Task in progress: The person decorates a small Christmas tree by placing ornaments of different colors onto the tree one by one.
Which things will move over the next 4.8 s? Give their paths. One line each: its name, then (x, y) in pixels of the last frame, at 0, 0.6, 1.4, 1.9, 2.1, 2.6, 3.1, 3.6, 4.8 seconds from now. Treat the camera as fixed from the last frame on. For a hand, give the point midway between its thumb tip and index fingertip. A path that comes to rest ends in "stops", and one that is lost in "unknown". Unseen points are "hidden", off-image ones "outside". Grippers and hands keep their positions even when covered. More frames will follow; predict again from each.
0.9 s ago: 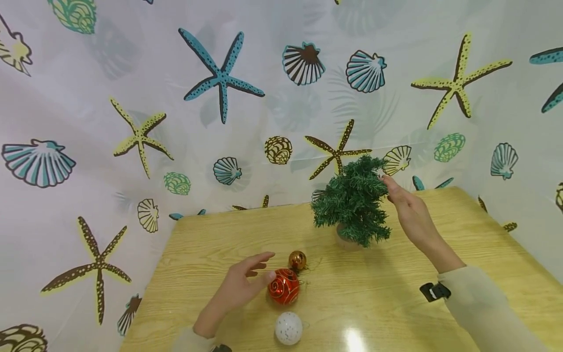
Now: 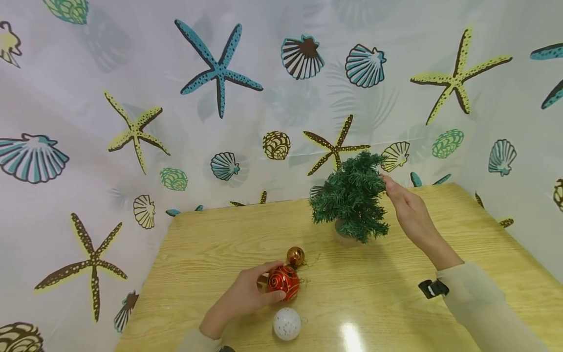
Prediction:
large red ornament with gold swirls: (283, 283) (283, 284) (282, 259) (285, 243) (286, 242) (287, 240) (288, 239) (291, 240) (300, 255)
left hand: (286, 272) (286, 273) (284, 250) (287, 235) (287, 234) (288, 233) (289, 232) (291, 232) (300, 248)
right hand: (381, 180) (381, 179) (381, 180) (383, 179) (379, 180) (345, 206) (322, 228) (315, 237) (314, 230)

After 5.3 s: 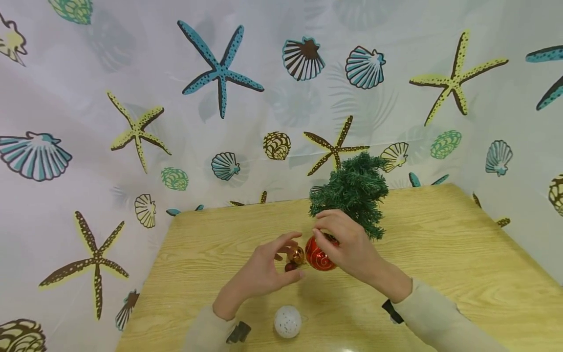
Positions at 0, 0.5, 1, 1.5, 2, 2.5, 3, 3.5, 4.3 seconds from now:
large red ornament with gold swirls: (322, 252) (323, 253) (321, 258) (316, 250) (311, 239) (306, 230) (306, 227) (308, 228) (310, 230)
left hand: (305, 248) (315, 239) (320, 235) (317, 226) (310, 216) (309, 205) (309, 203) (310, 204) (311, 207)
right hand: (313, 229) (315, 228) (320, 229) (323, 226) (317, 219) (314, 211) stops

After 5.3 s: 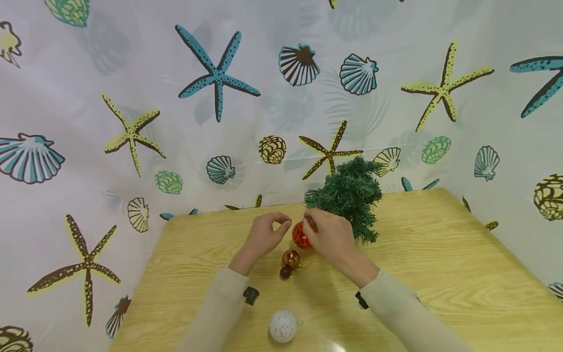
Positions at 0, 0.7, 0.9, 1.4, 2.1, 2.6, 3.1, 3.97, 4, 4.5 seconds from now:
shiny gold ornament: (291, 259) (291, 259) (291, 259) (291, 259) (290, 258) (290, 259) (296, 251) (311, 226) (311, 225) (313, 219)
left hand: (292, 219) (294, 240) (294, 244) (296, 249) (296, 251) (297, 252) (302, 246) (313, 222) (313, 222) (313, 215)
right hand: (304, 217) (312, 224) (314, 226) (337, 214) (359, 196) (360, 195) (359, 195) (351, 199) stops

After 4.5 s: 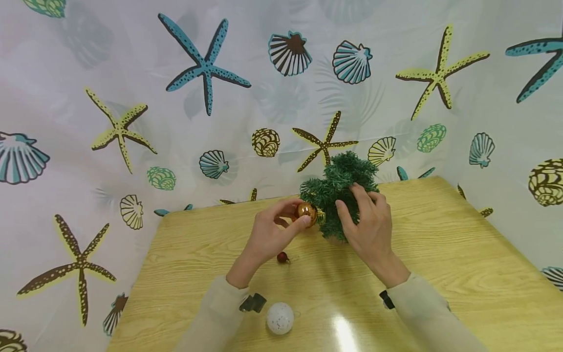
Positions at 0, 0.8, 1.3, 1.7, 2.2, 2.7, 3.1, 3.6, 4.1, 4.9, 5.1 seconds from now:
shiny gold ornament: (306, 213) (307, 208) (308, 214) (309, 220) (313, 230) (320, 233) (323, 236) (326, 232) (334, 216) (339, 209) (339, 211)
left hand: (307, 209) (307, 205) (308, 211) (309, 216) (314, 228) (319, 226) (321, 220) (324, 213) (329, 196) (332, 188) (334, 190)
right hand: (342, 194) (324, 215) (327, 207) (326, 205) (321, 208) (320, 211) (321, 212) (328, 209) (341, 198) (346, 188) (345, 191)

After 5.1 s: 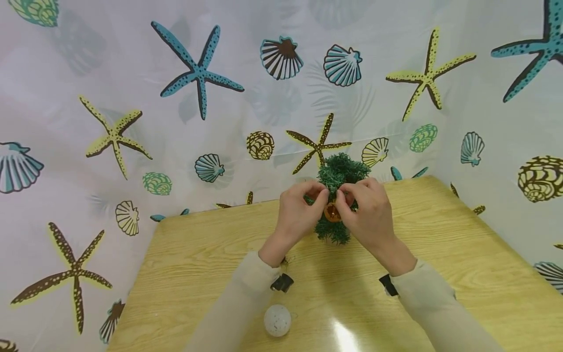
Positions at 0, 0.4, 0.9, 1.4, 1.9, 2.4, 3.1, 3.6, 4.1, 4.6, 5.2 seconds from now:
small dark red ornament: (280, 258) (280, 258) (280, 258) (280, 258) (280, 258) (279, 258) (279, 258) (278, 256) (281, 252) (287, 247) (304, 228)
small green Christmas tree: (336, 193) (336, 193) (336, 193) (336, 193) (336, 193) (336, 193) (335, 196) (335, 197) (334, 198) (330, 200) (327, 200)
left hand: (327, 191) (329, 194) (319, 200) (296, 215) (288, 238) (286, 245) (287, 251) (286, 253) (288, 248) (297, 243) (308, 223)
right hand: (338, 191) (335, 194) (345, 184) (357, 171) (360, 167) (361, 166) (361, 167) (362, 170) (357, 175) (349, 182) (341, 191)

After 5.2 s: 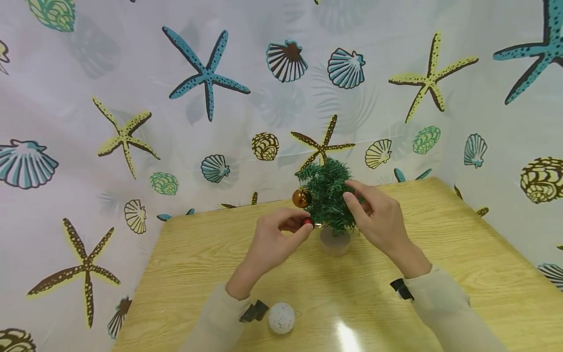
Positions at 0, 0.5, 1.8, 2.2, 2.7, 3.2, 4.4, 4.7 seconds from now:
small dark red ornament: (308, 223) (309, 212) (323, 223) (327, 226) (328, 217) (331, 206) stops
left hand: (312, 220) (311, 211) (319, 211) (326, 212) (326, 202) (326, 191) stops
right hand: (344, 189) (342, 194) (330, 207) (327, 209) (334, 203) (338, 192) (337, 195) (341, 190)

